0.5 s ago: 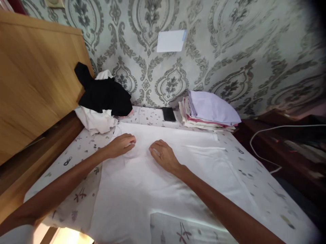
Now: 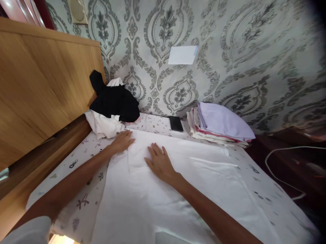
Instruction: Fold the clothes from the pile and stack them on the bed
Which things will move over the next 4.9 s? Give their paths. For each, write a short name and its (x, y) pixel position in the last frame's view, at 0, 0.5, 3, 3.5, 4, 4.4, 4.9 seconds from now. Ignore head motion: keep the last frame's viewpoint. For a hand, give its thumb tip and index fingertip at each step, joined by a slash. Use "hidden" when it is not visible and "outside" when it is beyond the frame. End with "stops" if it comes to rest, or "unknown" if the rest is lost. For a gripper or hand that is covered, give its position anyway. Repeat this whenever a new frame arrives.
white T-shirt: (168, 186) (170, 193) (170, 162) (168, 158) (173, 160) (174, 161) (172, 164)
left hand: (134, 140)/(133, 133) (131, 138)/(131, 132) (144, 141)/(141, 138) unknown
right hand: (145, 158)/(146, 148) (122, 206)/(116, 189) (245, 187)/(247, 186) (261, 187)/(256, 182) (261, 195)/(259, 182) (237, 181)/(233, 174) (148, 136)/(150, 129)

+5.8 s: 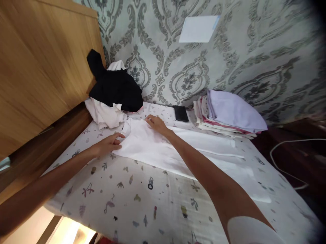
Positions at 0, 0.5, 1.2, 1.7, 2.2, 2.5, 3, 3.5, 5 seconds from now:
white T-shirt: (172, 150) (175, 152) (175, 153) (176, 153) (181, 151) (182, 149) (181, 150) (173, 149) (177, 146)
left hand: (124, 147)/(125, 139) (125, 148)/(125, 140) (122, 148)/(124, 140) (122, 150)/(125, 141) (126, 144)/(131, 138) (144, 166)/(147, 150) (146, 137)/(147, 131) (144, 134)/(142, 127) (240, 156)/(239, 158)
right hand: (146, 119)/(146, 121) (155, 125)/(152, 121) (156, 130)/(155, 121) (162, 128)/(155, 123) (139, 135)/(137, 128) (139, 135)/(137, 129) (150, 137)/(147, 131) (211, 148)/(206, 142) (257, 173)/(257, 160)

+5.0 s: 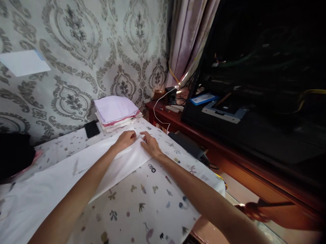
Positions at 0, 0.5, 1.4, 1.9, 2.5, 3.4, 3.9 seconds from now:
white T-shirt: (84, 171) (84, 169) (84, 181) (89, 180) (99, 168) (82, 181) (92, 175)
left hand: (134, 137)/(135, 138) (139, 138)/(137, 139) (106, 156)/(105, 158) (100, 162)/(101, 162) (96, 169)/(97, 162) (93, 156)/(97, 150) (132, 129)/(136, 130)
right hand: (143, 142)/(140, 134) (143, 142)/(143, 134) (143, 149)/(140, 145) (133, 162)/(131, 161) (135, 143)/(134, 138) (150, 145)/(150, 143) (149, 150)/(152, 150)

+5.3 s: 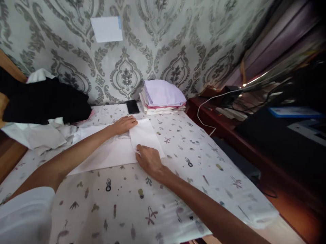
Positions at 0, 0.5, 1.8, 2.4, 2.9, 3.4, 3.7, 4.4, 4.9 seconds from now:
white T-shirt: (120, 148) (111, 147) (112, 147) (113, 144) (125, 143) (142, 144) (128, 144) (116, 146) (115, 149)
left hand: (133, 125)/(134, 126) (119, 127)/(121, 130) (140, 118)/(140, 117) (140, 117)/(139, 119) (149, 116)/(148, 117) (167, 112)/(166, 112) (137, 107)/(141, 102) (100, 126)/(101, 126) (131, 121)/(131, 123)
right hand: (138, 153)/(137, 152) (124, 155)/(123, 154) (151, 147)/(152, 142) (150, 146)/(155, 154) (165, 150)/(171, 154) (179, 152)/(182, 147) (144, 152)/(146, 141) (98, 170)/(92, 167) (114, 162)/(114, 149)

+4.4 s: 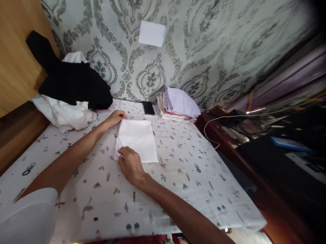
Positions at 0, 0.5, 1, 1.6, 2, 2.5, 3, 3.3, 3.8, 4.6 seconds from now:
white T-shirt: (138, 140) (133, 143) (136, 140) (134, 140) (138, 143) (137, 143) (137, 143) (135, 141) (141, 144) (183, 128)
left hand: (123, 119)/(124, 118) (150, 121)/(149, 122) (150, 120)/(150, 119) (132, 122)/(133, 116) (150, 121)/(149, 122) (150, 130)/(151, 129) (149, 130)/(150, 130) (139, 122)/(139, 120) (138, 124)/(135, 122) (171, 116)/(169, 111)
right hand: (122, 159)/(116, 155) (135, 155)/(135, 143) (136, 155)/(135, 145) (166, 144)/(159, 142) (163, 171)/(157, 166) (152, 176)/(151, 164) (155, 175)/(155, 168) (157, 160)/(160, 159) (164, 147)/(167, 150) (203, 133)/(198, 127)

